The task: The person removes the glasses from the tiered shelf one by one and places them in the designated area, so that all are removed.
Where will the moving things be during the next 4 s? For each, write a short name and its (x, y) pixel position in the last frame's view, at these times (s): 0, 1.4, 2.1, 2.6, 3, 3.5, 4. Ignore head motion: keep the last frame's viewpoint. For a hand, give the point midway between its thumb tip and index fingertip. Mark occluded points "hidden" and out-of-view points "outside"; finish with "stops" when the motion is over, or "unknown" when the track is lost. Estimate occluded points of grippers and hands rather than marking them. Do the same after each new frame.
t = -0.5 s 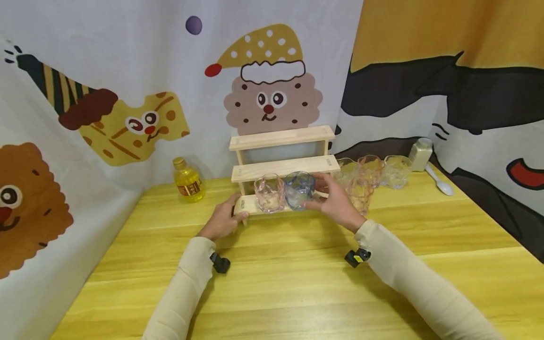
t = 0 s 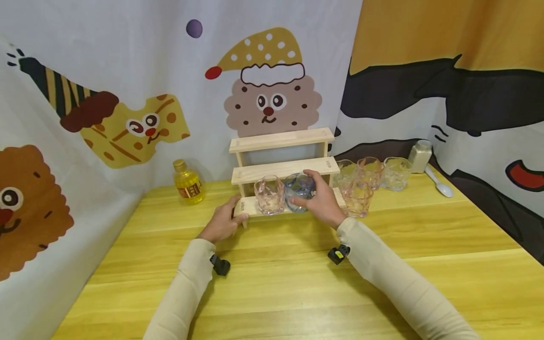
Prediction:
blue-gray glass tumbler: (299, 192) (321, 187) (368, 177) (394, 174) (391, 185) (382, 194) (384, 195)
right hand: (298, 184) (322, 179) (370, 166) (396, 163) (395, 175) (384, 184) (385, 188)

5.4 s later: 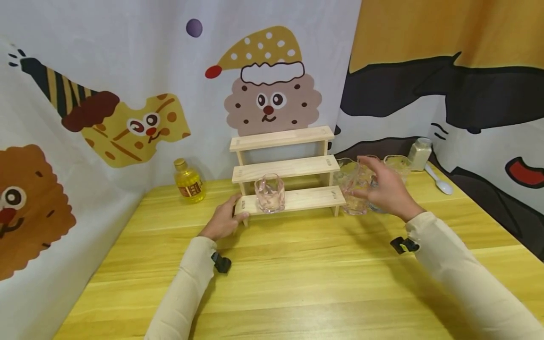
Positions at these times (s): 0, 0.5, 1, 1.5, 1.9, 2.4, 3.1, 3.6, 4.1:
pink glass tumbler: (269, 194) (269, 194) (269, 194) (269, 194) (269, 193) (271, 199) (309, 213) (357, 220) (408, 223)
right hand: (356, 175) (317, 189) (284, 192) (269, 187) (267, 187) (269, 194) (306, 208) (354, 214) (406, 215)

